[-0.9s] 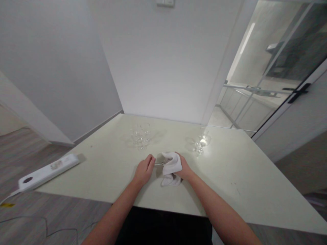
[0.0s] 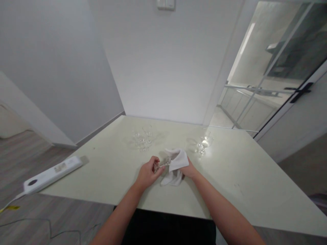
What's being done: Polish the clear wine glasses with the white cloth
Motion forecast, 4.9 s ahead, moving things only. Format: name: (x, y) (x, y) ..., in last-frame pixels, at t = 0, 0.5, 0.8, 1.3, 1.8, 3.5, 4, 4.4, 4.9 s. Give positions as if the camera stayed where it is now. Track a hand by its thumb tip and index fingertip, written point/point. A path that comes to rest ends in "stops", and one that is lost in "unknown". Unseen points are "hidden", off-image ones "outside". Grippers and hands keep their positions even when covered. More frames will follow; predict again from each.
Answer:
white cloth: (175, 165) (174, 170) (176, 170) (178, 166) (178, 172) (178, 175) (177, 169) (177, 165) (176, 160)
clear wine glass: (168, 163) (166, 162) (166, 164) (169, 161) (169, 171) (171, 171) (170, 166) (172, 167) (172, 160)
left hand: (162, 167)/(158, 164) (156, 160)/(157, 163) (162, 168)/(161, 162) (159, 163)/(157, 162) (162, 168)/(159, 167) (162, 167)/(159, 166) (161, 167)/(158, 162) (163, 168)/(158, 166) (168, 174)/(164, 168)
right hand: (172, 166)/(172, 156) (171, 168)/(169, 157) (175, 159)/(173, 156) (175, 160)/(173, 158) (174, 168)/(172, 167) (174, 174)/(172, 172) unknown

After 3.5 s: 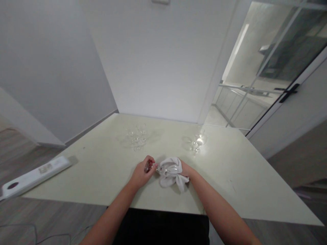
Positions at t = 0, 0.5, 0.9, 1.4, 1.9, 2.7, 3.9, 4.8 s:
white cloth: (173, 174) (173, 168) (172, 163) (172, 158) (172, 159) (174, 166) (166, 167) (167, 169)
clear wine glass: (166, 169) (165, 164) (167, 165) (167, 159) (168, 160) (157, 162) (154, 158) (155, 161)
left hand: (157, 165)/(154, 165) (156, 166)/(153, 161) (158, 166)/(153, 165) (163, 173)/(159, 167) (166, 177)/(163, 168) (158, 167)/(152, 155) (153, 158)/(151, 152) (156, 163)/(151, 151)

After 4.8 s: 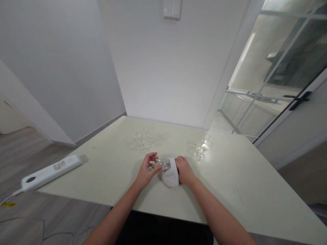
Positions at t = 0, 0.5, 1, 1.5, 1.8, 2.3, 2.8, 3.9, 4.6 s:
white cloth: (171, 173) (173, 172) (171, 174) (181, 156) (176, 163) (175, 165) (167, 163) (182, 156) (180, 158)
clear wine glass: (160, 164) (161, 163) (160, 165) (159, 160) (160, 161) (157, 154) (206, 155) (203, 158) (203, 158)
left hand: (161, 166)/(157, 154) (163, 168)/(160, 153) (162, 169)/(158, 155) (160, 165)/(155, 154) (162, 169)/(158, 155) (164, 160)/(152, 145) (211, 161)/(204, 150) (187, 159)/(185, 148) (166, 147)/(166, 149)
right hand: (175, 171)/(171, 168) (177, 169)/(172, 166) (174, 170)/(172, 170) (178, 158)/(179, 150) (176, 159)/(175, 155) (173, 159)/(173, 156) (168, 167)/(171, 158) (175, 160)/(172, 164) (186, 152)/(177, 152)

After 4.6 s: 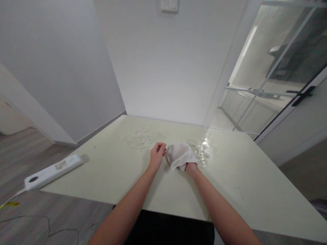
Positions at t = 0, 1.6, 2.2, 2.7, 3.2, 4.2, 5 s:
clear wine glass: (148, 136) (178, 154) stops
left hand: (166, 145)/(166, 147) (173, 155)/(177, 145) (172, 153)/(172, 151) (176, 157)/(174, 152) (166, 146)/(171, 152) (175, 156)/(173, 151) (172, 151)/(173, 150)
right hand: (186, 150)/(177, 151) (180, 155)/(180, 151) (188, 150)/(184, 151) (189, 149)/(186, 149) (184, 154)/(183, 151) (183, 152)/(182, 150) (185, 149)/(185, 149)

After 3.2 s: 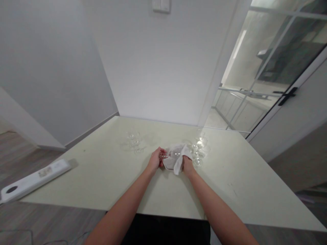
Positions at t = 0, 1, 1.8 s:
left hand: (161, 147)/(165, 153) (169, 157)/(168, 152) (167, 152)/(168, 151)

